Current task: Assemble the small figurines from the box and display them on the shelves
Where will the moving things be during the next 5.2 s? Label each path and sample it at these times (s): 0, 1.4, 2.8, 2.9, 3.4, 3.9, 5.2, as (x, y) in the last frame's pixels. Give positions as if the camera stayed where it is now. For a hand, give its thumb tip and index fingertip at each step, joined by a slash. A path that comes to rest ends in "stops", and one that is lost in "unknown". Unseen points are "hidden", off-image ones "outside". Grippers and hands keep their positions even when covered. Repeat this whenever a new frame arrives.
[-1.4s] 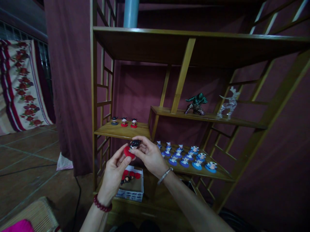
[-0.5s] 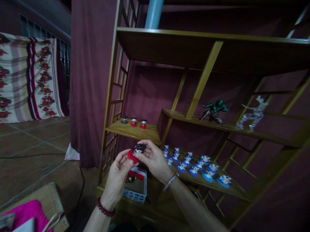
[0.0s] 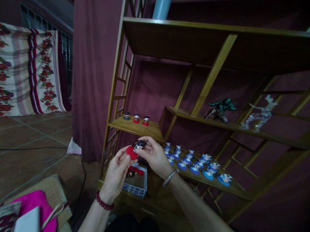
black-haired doll figurine on red base: (136, 149) (140, 157) (139, 162) (139, 162) (140, 163) (141, 165) (131, 157)
left hand: (130, 154)/(131, 148) (136, 163)/(136, 157) (135, 168)/(134, 158) (135, 168)/(134, 159) (137, 170)/(136, 161) (138, 172)/(137, 163) (129, 165)/(128, 155)
right hand: (136, 151)/(139, 142) (140, 160)/(139, 153) (140, 166)/(139, 153) (140, 167)/(138, 152) (142, 166)/(138, 156) (142, 169)/(140, 159) (133, 169)/(133, 149)

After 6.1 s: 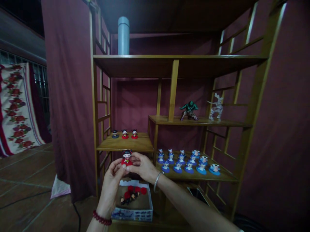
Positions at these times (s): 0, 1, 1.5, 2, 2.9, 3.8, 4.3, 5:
black-haired doll figurine on red base: (127, 158) (136, 141) (138, 138) (141, 135) (143, 133) hidden hidden (143, 133)
left hand: (125, 165)/(123, 159) (130, 149)/(132, 143) (131, 146)/(136, 140) (136, 144)/(139, 142) (141, 144)/(140, 142) (141, 144)/(139, 142) (137, 143)/(136, 142) (125, 139)/(122, 137)
right hand: (126, 169)/(126, 160) (135, 149)/(135, 142) unknown

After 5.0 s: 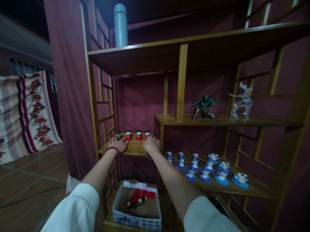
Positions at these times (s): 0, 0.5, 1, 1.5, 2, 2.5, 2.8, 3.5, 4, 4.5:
left hand: (128, 141)/(125, 139) (128, 139)/(124, 138) (127, 139)/(124, 139) (126, 141)/(123, 143) (136, 142)/(133, 139) (138, 141)/(134, 139) (138, 140)/(134, 139) (137, 141)/(133, 139) (137, 141)/(133, 140) (133, 142)/(132, 141)
right hand: (148, 142)/(150, 138) (148, 142)/(149, 138) (148, 142)/(149, 139) (148, 142)/(149, 138) (148, 142)/(148, 137) (148, 142)/(149, 138) (148, 143)/(148, 138) (147, 143)/(148, 138) (147, 143)/(148, 138) (148, 142)/(144, 140)

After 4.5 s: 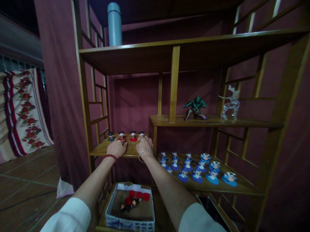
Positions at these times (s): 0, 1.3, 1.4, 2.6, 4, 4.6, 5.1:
left hand: (127, 143)/(126, 142) (126, 145)/(130, 143) (126, 144)/(130, 143) (128, 145)/(133, 145) (137, 143)/(139, 142) stops

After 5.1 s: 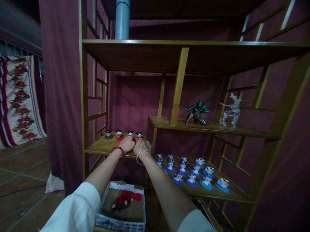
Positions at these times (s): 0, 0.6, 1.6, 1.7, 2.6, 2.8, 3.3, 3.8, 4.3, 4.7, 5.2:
left hand: (134, 143)/(137, 142) (128, 144)/(133, 145) (112, 141)/(113, 138) (113, 140)/(113, 137) (114, 139)/(114, 136) (114, 139)/(114, 136) (114, 139)/(114, 136) (118, 143)/(117, 142) (126, 142)/(124, 138) stops
right hand: (138, 142)/(138, 142) (139, 145)/(139, 140) (134, 145)/(130, 145) stops

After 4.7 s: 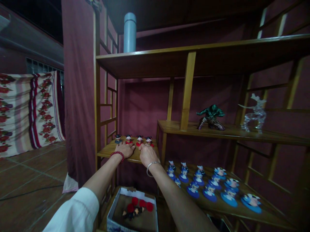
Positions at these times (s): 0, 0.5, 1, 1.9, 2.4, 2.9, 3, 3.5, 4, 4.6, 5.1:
left hand: (136, 146)/(134, 144) (135, 146)/(133, 144) (134, 146)/(133, 144) (134, 147)/(133, 144) (133, 148)/(133, 148) (136, 149)/(141, 145) (136, 149)/(141, 144) (141, 149)/(144, 145) (142, 149)/(143, 148) stops

